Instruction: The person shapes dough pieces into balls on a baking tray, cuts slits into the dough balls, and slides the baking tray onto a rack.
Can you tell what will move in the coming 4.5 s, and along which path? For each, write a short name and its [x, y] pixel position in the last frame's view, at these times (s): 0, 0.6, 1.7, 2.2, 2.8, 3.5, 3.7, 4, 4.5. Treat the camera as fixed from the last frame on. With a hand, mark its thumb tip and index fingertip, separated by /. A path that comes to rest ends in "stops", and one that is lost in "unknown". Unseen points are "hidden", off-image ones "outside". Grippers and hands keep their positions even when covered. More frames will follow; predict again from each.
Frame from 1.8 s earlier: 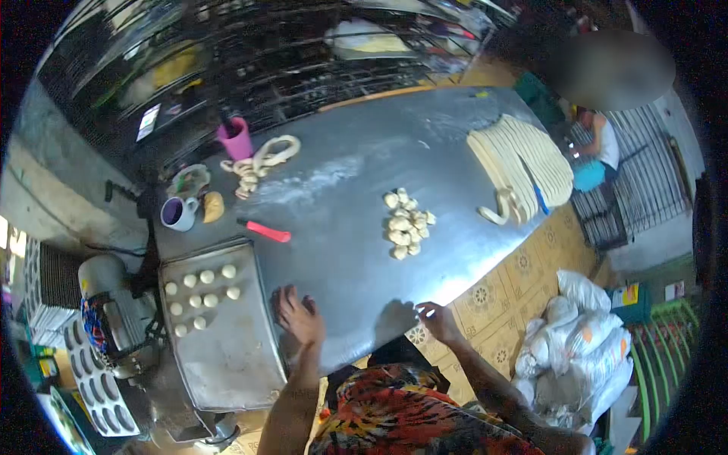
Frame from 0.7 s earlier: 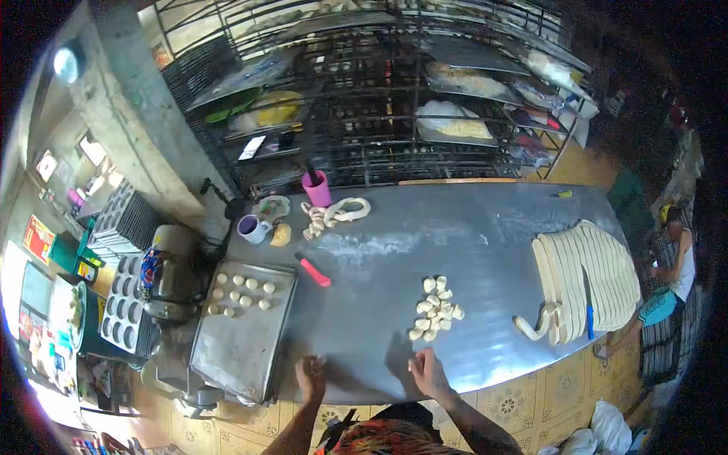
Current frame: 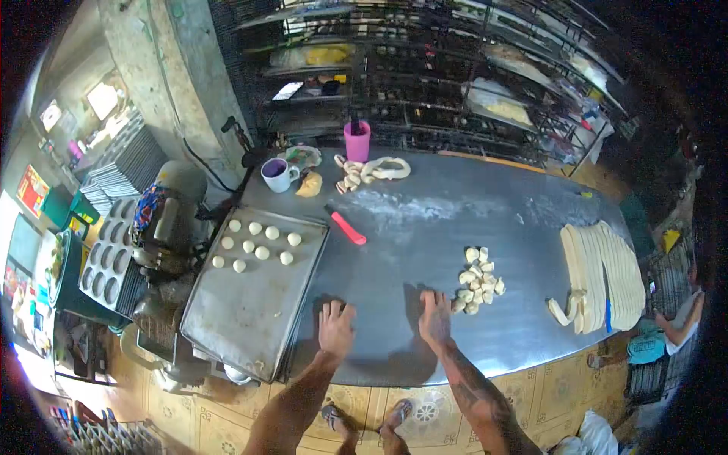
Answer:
small dough ball: hidden hidden hidden hidden [362, 298] [253, 272] stops
small dough ball: hidden hidden hidden hidden [413, 291] [277, 276] stops
left hand: [347, 328]/[348, 318] [343, 336]/[346, 335] [355, 287]/[355, 281] [368, 301]/[369, 290] [364, 290]/[367, 280] [247, 276]/[249, 262] [270, 295]/[268, 284] [453, 308]/[453, 298] [326, 364]/[324, 355]
right hand: [425, 316]/[420, 305] [420, 344]/[415, 339] [411, 282]/[408, 276] [406, 299]/[401, 292] [412, 289]/[417, 271] [263, 275]/[266, 260] [371, 316]/[376, 301] [474, 314]/[478, 305] [453, 353]/[457, 343]

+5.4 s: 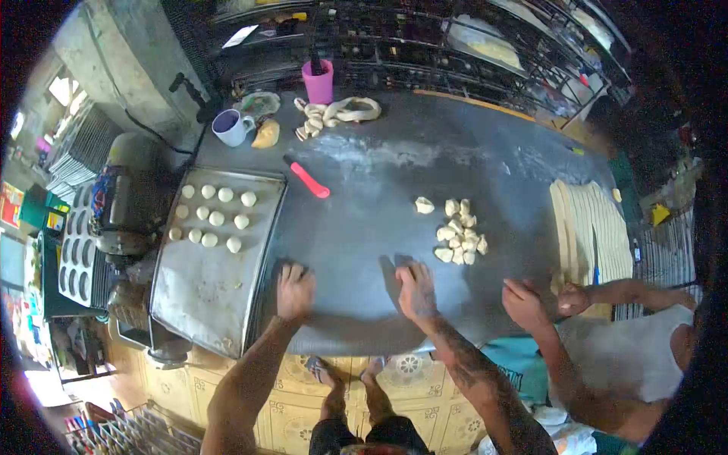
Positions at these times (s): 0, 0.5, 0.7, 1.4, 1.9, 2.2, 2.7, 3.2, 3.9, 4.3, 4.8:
small dough ball: hidden hidden hidden hidden [251, 269] [171, 259] stops
small dough ball: hidden hidden hidden hidden [270, 253] [189, 257] stops
left hand: [314, 288]/[315, 280] [323, 243]/[322, 241] [330, 278]/[332, 272] [354, 235]/[357, 227] [245, 274]/[241, 259] [163, 269]/[159, 253] [297, 276]/[300, 265] [396, 226]/[396, 221] [304, 312]/[309, 302] [306, 300]/[307, 294] [315, 250]/[316, 245]
right hand: [408, 279]/[401, 273] [390, 243]/[386, 238] [388, 274]/[382, 269] [365, 228]/[358, 217] [269, 260]/[267, 247] [188, 268]/[183, 256] [419, 221]/[422, 205] [448, 259]/[446, 261] [404, 306]/[398, 297] [409, 290]/[402, 282] [396, 245]/[390, 240]

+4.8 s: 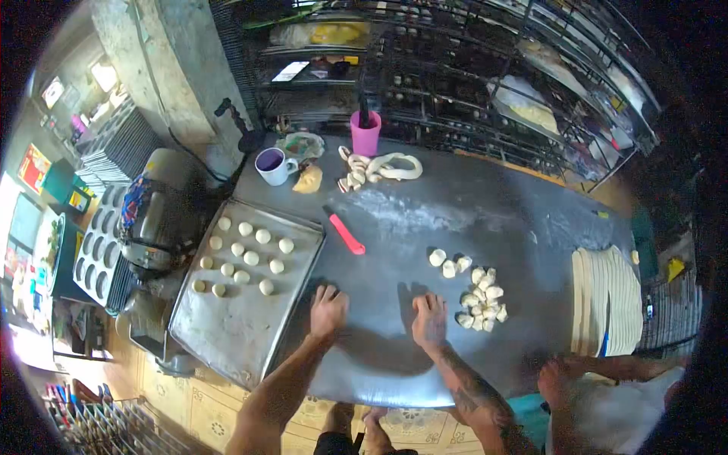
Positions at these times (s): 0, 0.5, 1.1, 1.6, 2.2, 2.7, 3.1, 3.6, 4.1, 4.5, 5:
small dough ball: hidden hidden hidden [264, 318] [233, 301] stops
small dough ball: hidden hidden hidden [307, 328] [257, 309] stops
left hand: [344, 304]/[346, 299] [364, 292]/[362, 284] [368, 293]/[367, 279] [255, 322]/[257, 309] [239, 310]/[236, 292] [440, 256]/[446, 245] [378, 321]/[388, 311] [378, 315]/[386, 304] stops
right hand: [423, 310]/[418, 306] [410, 301]/[406, 297] [396, 290]/[400, 270] [297, 332]/[298, 318] [330, 319]/[339, 306] [458, 268]/[464, 259] [421, 357]/[427, 356] [414, 360]/[426, 353] [414, 362]/[431, 354] [413, 364]/[434, 355] [416, 364]/[430, 361]

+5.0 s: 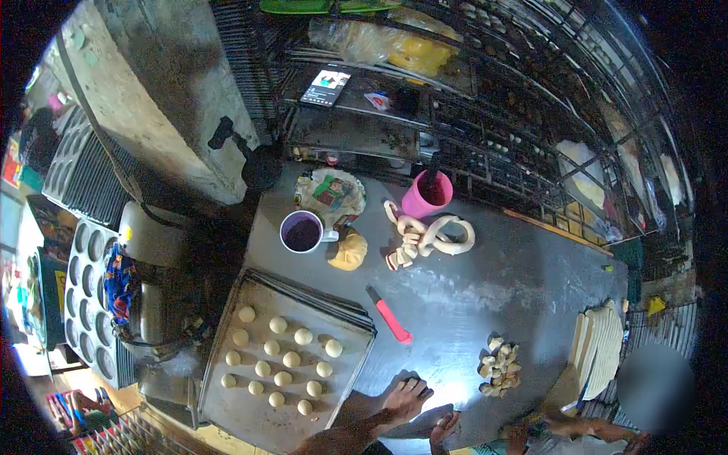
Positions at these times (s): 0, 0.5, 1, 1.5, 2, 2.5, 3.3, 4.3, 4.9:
small dough ball: hidden hidden hidden hidden hidden hidden hidden [370, 425] [223, 394]
small dough ball: hidden hidden [440, 422] hidden hidden hidden hidden [399, 406] [250, 403]
left hand: [422, 399]/[429, 393] [423, 400]/[430, 394] [422, 396]/[430, 389] [362, 446]/[370, 435] [374, 423]/[381, 417] [388, 386]/[394, 380] [401, 381]/[402, 377] [369, 438]/[372, 424] [220, 414]/[213, 402]
right hand: [437, 416]/[449, 412] [449, 414]/[448, 415] [444, 422]/[453, 413] [451, 446]/[458, 437] [449, 421]/[449, 416] [450, 389]/[448, 385] [457, 378]/[456, 372] [386, 416]/[390, 404] [302, 445]/[305, 430]

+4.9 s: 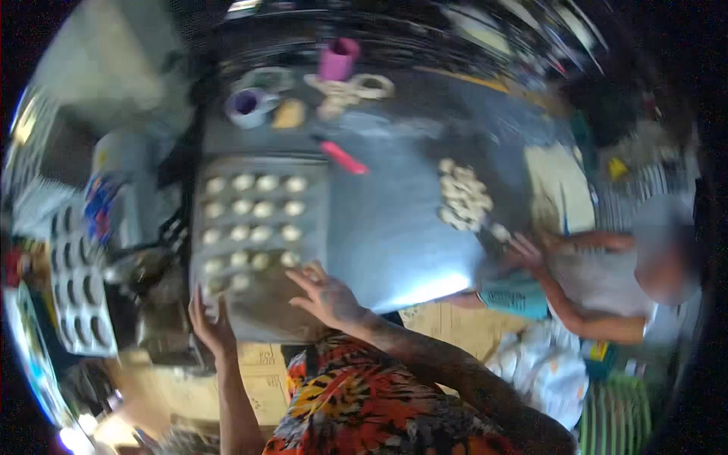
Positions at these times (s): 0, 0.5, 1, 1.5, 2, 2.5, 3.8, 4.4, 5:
small dough ball: hidden [455, 211] hidden hidden hidden hidden [347, 272] [259, 285] [259, 285]
small dough ball: hidden [464, 216] hidden hidden hidden hidden [366, 250] [288, 283] [288, 283]
left hand: [213, 302]/[201, 287] [461, 219]/[461, 216] [361, 303]/[363, 289] [363, 258]/[367, 245] [363, 232]/[362, 227] [373, 243]/[371, 238] [351, 282]/[345, 272] [266, 294]/[267, 283] [444, 211]/[443, 201]
right hand: [300, 292]/[295, 268] [465, 227]/[466, 217] [457, 282]/[454, 277] [441, 236]/[438, 231] [426, 221]/[424, 217] [422, 210]/[420, 207] [365, 259]/[362, 245] [376, 272]/[377, 255] [461, 259]/[463, 250]

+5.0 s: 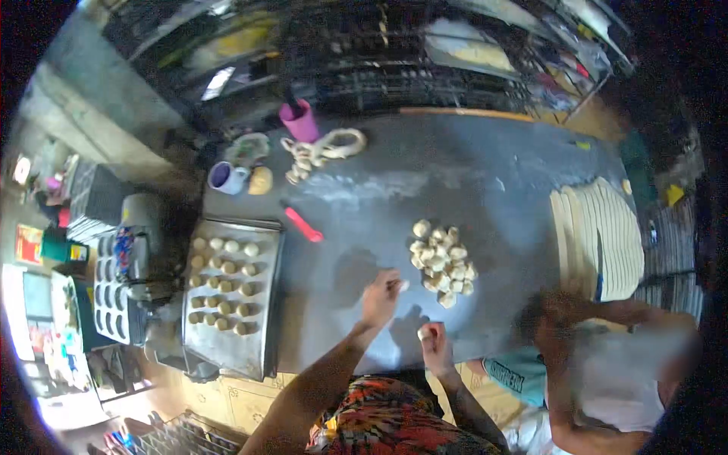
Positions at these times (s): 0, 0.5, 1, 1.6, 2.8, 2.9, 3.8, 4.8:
small dough ball: [402, 286] hidden hidden hidden hidden hidden [194, 337] [195, 337]
small dough ball: [424, 333] hidden hidden hidden hidden hidden [211, 339] [211, 341]
left hand: [398, 285]/[398, 274] [301, 332]/[301, 319] [317, 332]/[318, 329] [320, 315]/[318, 309] [327, 283]/[327, 271] [340, 278]/[341, 264] [187, 344]/[184, 337] [411, 275]/[405, 261]
right hand: [419, 338]/[425, 329] [396, 326]/[394, 315] [389, 332]/[384, 330] [389, 308]/[384, 308] [358, 273]/[354, 268] [350, 261]/[346, 255] [206, 349]/[201, 338] [409, 335]/[413, 330]

